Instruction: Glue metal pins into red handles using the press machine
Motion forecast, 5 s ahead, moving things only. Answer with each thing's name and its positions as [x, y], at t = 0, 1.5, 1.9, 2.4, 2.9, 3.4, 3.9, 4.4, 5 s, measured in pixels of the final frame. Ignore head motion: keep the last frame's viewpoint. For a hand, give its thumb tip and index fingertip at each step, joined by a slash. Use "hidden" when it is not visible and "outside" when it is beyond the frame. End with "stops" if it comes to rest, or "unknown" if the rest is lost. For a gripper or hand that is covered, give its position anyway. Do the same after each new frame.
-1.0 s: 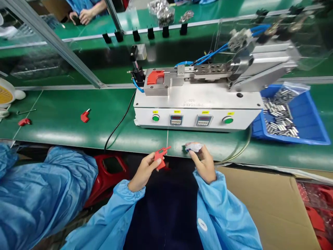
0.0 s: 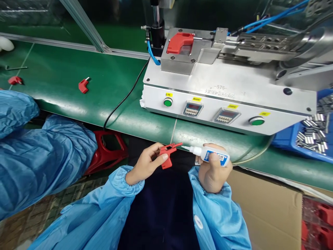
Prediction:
white glue bottle: [211, 155] [209, 155] [208, 155] [216, 147] [219, 149] [218, 144] stops
red plastic handle: [168, 155] [167, 156] [166, 156] [166, 149] [163, 136] [163, 136] [166, 137] [166, 132] [164, 132]
small metal pin: hidden hidden hidden hidden hidden hidden outside [260, 42] [211, 34]
left hand: [170, 152]/[167, 155] [169, 153]/[166, 157] [168, 153]/[166, 156] [167, 146]/[164, 149] [164, 133]/[162, 134] [164, 132]/[165, 130] [167, 132]/[167, 130] [170, 127]/[172, 128] [168, 127]/[171, 127]
right hand: [211, 149]/[204, 146] [206, 149]/[202, 146] [206, 149]/[203, 146] [213, 148]/[211, 142] [221, 152]/[226, 143] [307, 127]/[311, 132] outside [266, 42]/[263, 47] [215, 40]/[208, 42]

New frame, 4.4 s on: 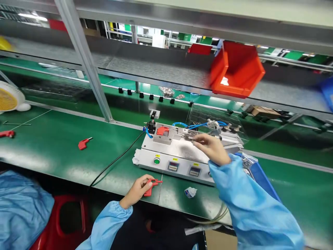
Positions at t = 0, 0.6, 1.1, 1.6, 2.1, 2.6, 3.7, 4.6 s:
red plastic handle: [162, 131] [162, 131] [161, 128] [184, 153] [183, 152] stops
red plastic handle: [150, 186] [149, 186] [149, 183] [148, 178] [163, 132] [167, 129] [162, 132] [162, 132]
small metal pin: [190, 140] [173, 129] hidden hidden hidden hidden hidden hidden
left hand: [154, 181]/[154, 182] [152, 180]/[154, 181] [152, 179]/[153, 177] [150, 170]/[151, 169] [162, 126]/[164, 129] [166, 130]/[164, 128] [153, 153]/[153, 152] [156, 160]/[156, 160]
right hand: [192, 141]/[193, 141] [175, 131]/[172, 131] [165, 126]/[163, 127] [187, 150]/[187, 150] [186, 152]/[185, 148] [185, 151]/[184, 148] [202, 166]/[200, 161] [209, 177]/[211, 170]

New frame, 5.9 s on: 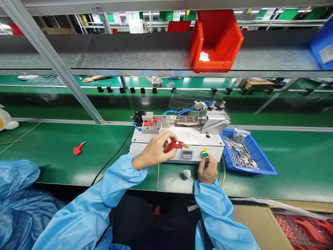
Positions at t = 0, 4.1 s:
red plastic handle: [173, 146] [88, 150]
left hand: [174, 147]/[175, 141] [149, 182]/[154, 178]
right hand: [204, 159]/[207, 151] [182, 194]/[180, 183]

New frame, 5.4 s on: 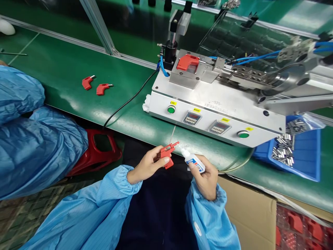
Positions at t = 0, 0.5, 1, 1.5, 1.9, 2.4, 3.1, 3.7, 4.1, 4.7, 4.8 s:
white glue bottle: [194, 162] [193, 162] [194, 161] [192, 160] [200, 149] [209, 150] [210, 153] stops
red plastic handle: [168, 155] [167, 155] [167, 155] [166, 155] [163, 149] [148, 126] [145, 127] [147, 127] stops
small metal pin: hidden hidden hidden hidden hidden hidden hidden hidden [314, 140] outside outside
left hand: [171, 156]/[169, 156] [171, 156]/[169, 156] [170, 157]/[167, 158] [169, 157]/[166, 157] [166, 150]/[165, 148] [152, 125]/[149, 122] [150, 127]/[146, 121] [151, 127]/[148, 122] stops
right hand: [189, 159]/[186, 159] [188, 159]/[186, 159] [187, 159]/[186, 159] [186, 158]/[185, 159] [196, 151]/[196, 147] [206, 153]/[210, 143] outside unknown

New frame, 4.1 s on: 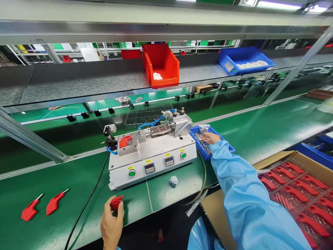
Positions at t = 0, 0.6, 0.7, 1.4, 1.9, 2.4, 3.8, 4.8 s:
red plastic handle: [125, 141] [125, 141] [125, 141] [125, 141] [124, 137] [121, 133] [157, 145] [157, 145]
red plastic handle: [116, 203] [117, 202] [117, 202] [117, 197] [120, 196] [115, 202] [123, 141] [123, 141]
small metal pin: [202, 135] [203, 127] [198, 125] [133, 131] hidden hidden hidden hidden
left hand: [119, 200]/[115, 198] [119, 201]/[115, 197] [119, 200]/[115, 196] [117, 196]/[115, 190] [118, 197]/[116, 191] [118, 199]/[111, 192] [124, 157]/[125, 153] [149, 158]/[147, 157]
right hand: [202, 127]/[202, 130] [201, 128]/[204, 124] [196, 126]/[199, 121] [132, 130]/[130, 131] [128, 134]/[127, 135] [128, 133]/[126, 132] [176, 149]/[173, 145] [182, 157]/[182, 158]

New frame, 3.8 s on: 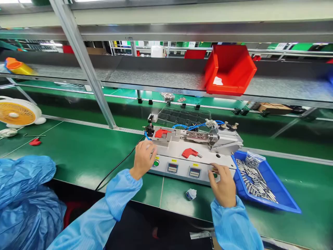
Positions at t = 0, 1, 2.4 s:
left hand: [156, 149]/[157, 146] [177, 161]/[176, 160] unknown
right hand: [209, 168]/[207, 162] [212, 180]/[211, 180] outside/[265, 244]

